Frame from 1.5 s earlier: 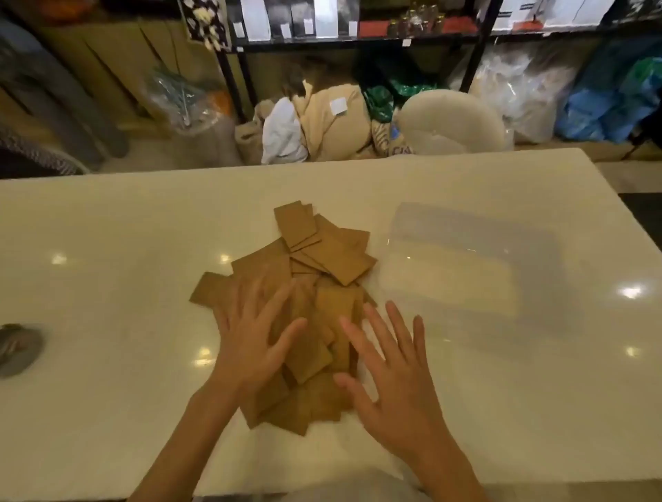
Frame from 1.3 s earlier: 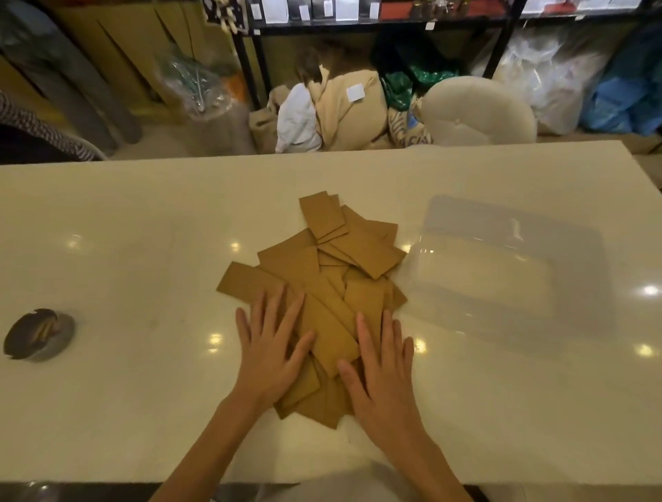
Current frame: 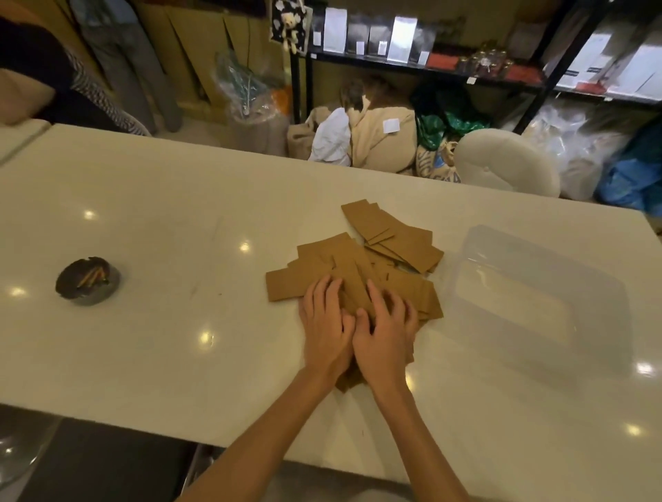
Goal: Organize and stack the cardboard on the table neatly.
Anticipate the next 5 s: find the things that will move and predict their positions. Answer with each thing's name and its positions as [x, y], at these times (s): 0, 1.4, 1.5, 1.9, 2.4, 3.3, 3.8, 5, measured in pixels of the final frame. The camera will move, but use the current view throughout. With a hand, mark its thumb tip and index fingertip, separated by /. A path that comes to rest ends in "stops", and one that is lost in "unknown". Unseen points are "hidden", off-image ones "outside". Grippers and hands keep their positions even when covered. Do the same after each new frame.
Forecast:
stack of brown cardboard sleeves: [355, 316] [376, 309] [373, 314] [378, 322] [384, 361] [377, 364] [380, 361] [386, 376]
left hand: [348, 310]/[339, 283] [366, 318]/[329, 271] [382, 327]/[351, 278] [365, 322]/[389, 288] [394, 382]/[409, 345] [369, 355]/[382, 347] [371, 343]/[390, 322] [383, 400]/[390, 349]
right hand: [364, 310]/[374, 280] [374, 316]/[391, 295] [370, 322]/[387, 299] [407, 343]/[462, 288] [401, 387]/[425, 342] [383, 385]/[409, 341] [399, 388]/[423, 343] [399, 396]/[400, 357]

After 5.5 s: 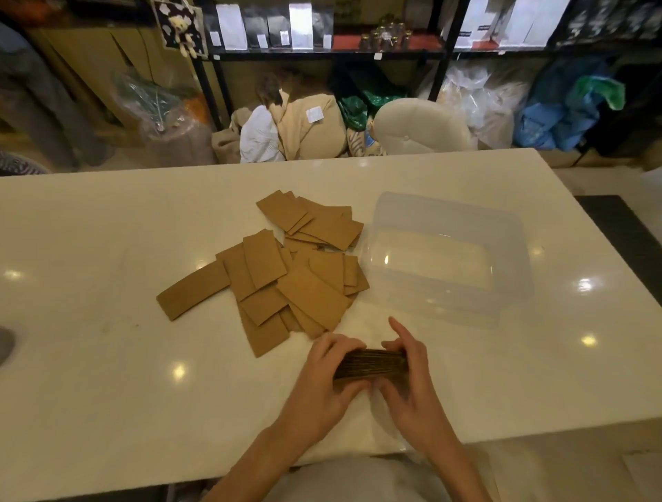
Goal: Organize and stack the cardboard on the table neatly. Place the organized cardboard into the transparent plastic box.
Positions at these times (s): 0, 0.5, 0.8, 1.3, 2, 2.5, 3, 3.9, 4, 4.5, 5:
stack of brown cardboard sleeves: [370, 363] [381, 368] [382, 375] [383, 368] [379, 373] [374, 353] [385, 349] [387, 355] [390, 351] [426, 221] [407, 228]
left hand: [367, 376]/[365, 345] [355, 338]/[356, 323] [353, 343]/[363, 338] [359, 337]/[373, 337] [380, 375]/[387, 309] [329, 305]/[375, 309] [351, 319]/[358, 314] [377, 370]/[383, 333] [369, 361]/[390, 332] [399, 198]/[402, 168] [399, 245]/[388, 185]
right hand: [380, 372]/[394, 324] [417, 352]/[427, 327] [422, 360]/[428, 334] [409, 357]/[412, 340] [367, 400]/[388, 329] [404, 390]/[406, 337] [427, 325]/[423, 319] [396, 386]/[388, 337] [393, 377]/[391, 332] [434, 222]/[431, 203] [410, 236]/[444, 228]

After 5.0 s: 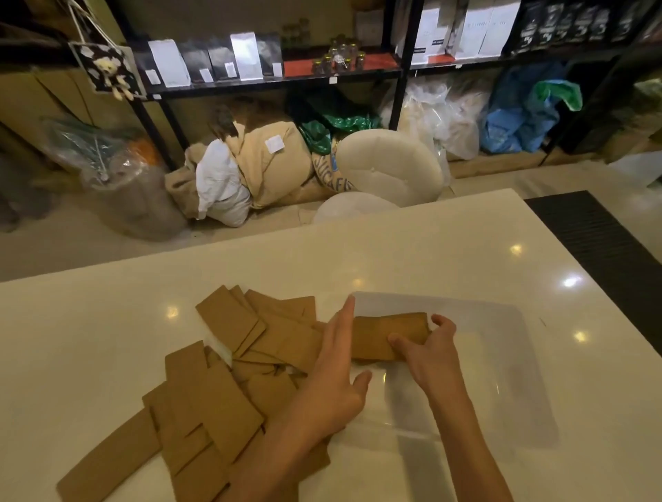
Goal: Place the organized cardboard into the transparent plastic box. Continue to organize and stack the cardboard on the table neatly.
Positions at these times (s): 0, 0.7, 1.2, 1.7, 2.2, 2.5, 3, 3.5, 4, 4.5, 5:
stack of brown cardboard sleeves: [207, 414] [207, 414] [207, 414] [214, 424] [212, 428] [216, 435] [216, 450] [200, 470] outside outside outside
left hand: [377, 368]/[354, 293] [358, 328]/[397, 275] [387, 354]/[395, 278] [171, 418]/[128, 396] [192, 434]/[154, 411] [213, 435]/[161, 421] [205, 455]/[173, 423] [194, 474]/[184, 424] outside/[172, 456] outside/[178, 463] outside
right hand: [390, 337]/[428, 316] [414, 339]/[407, 340] [424, 332]/[435, 320] [276, 455]/[267, 430] [219, 479]/[235, 438] [246, 460]/[244, 428] [245, 462]/[237, 419] [214, 472]/[231, 412] outside/[236, 429] outside/[268, 450] outside/[414, 492]

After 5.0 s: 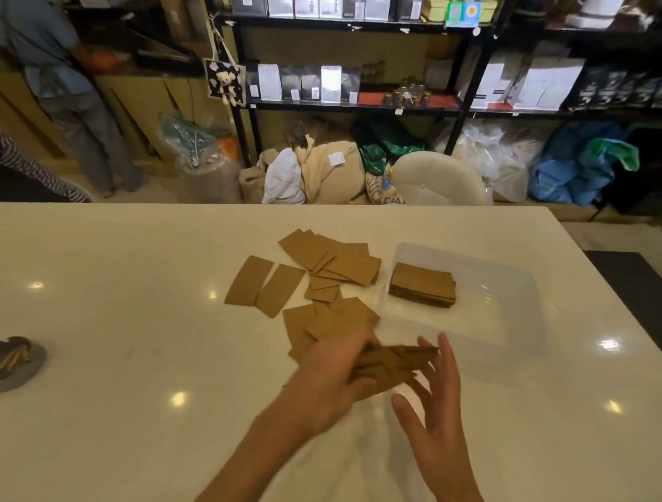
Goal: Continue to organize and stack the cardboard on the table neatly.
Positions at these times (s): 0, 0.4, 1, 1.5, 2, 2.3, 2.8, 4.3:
stack of brown cardboard sleeves: [378, 364] [428, 382] [406, 402] [395, 396] [393, 400] [396, 397] [388, 389] [390, 388]
left hand: [383, 376]/[386, 347] [417, 386]/[430, 330] [417, 416]/[446, 363] [388, 413]/[396, 365] [388, 405]/[391, 384] [385, 409]/[387, 373] [389, 404]/[389, 372] [366, 355]/[362, 342]
right hand: [394, 390]/[434, 337] [449, 405]/[458, 378] [421, 418]/[436, 384] [392, 422]/[421, 370] [388, 412]/[426, 375] [419, 415]/[459, 384] [372, 428]/[415, 378] [416, 375]/[440, 356]

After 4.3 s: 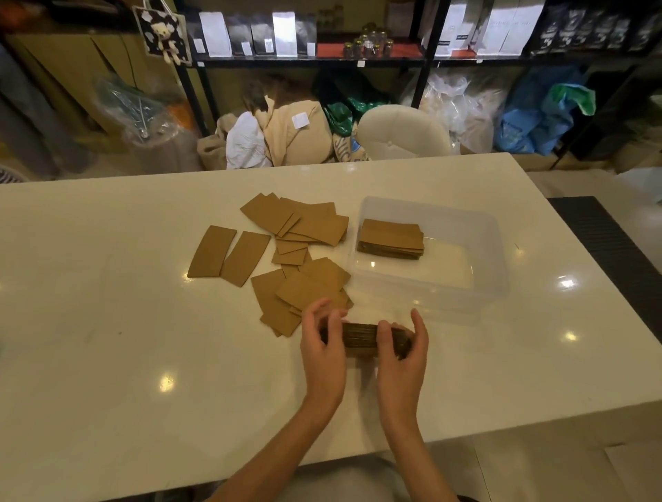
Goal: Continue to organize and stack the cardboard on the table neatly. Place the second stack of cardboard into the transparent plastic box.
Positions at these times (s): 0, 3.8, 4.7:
stack of brown cardboard sleeves: [362, 340] [367, 343] [394, 229]
left hand: [336, 312]/[332, 300] [351, 357]/[362, 322] [372, 247]/[368, 198]
right hand: [386, 324]/[409, 304] [382, 359]/[377, 322] [405, 231]/[419, 221]

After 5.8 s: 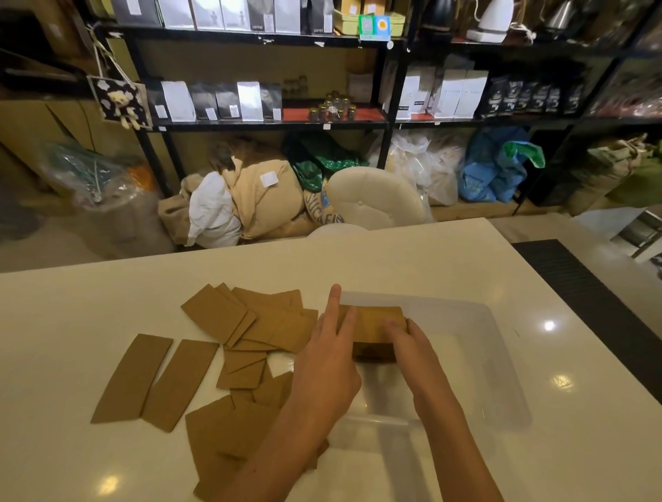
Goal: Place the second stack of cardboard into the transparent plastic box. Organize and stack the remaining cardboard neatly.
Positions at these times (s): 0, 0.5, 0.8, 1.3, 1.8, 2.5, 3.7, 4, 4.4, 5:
bunch of brown cardboard sleeves: [241, 435] [241, 435] [241, 435] [243, 440] [232, 451] [202, 472] outside outside outside [244, 481]
left hand: [348, 353]/[356, 300] [340, 325]/[350, 304] [200, 316]/[195, 292] [209, 382]/[178, 343] [184, 411]/[144, 377] [213, 445]/[189, 421] outside/[190, 499] outside/[195, 479] outside/[223, 442] outside/[232, 443]
right hand: [391, 317]/[402, 311] [414, 305]/[432, 288] unknown

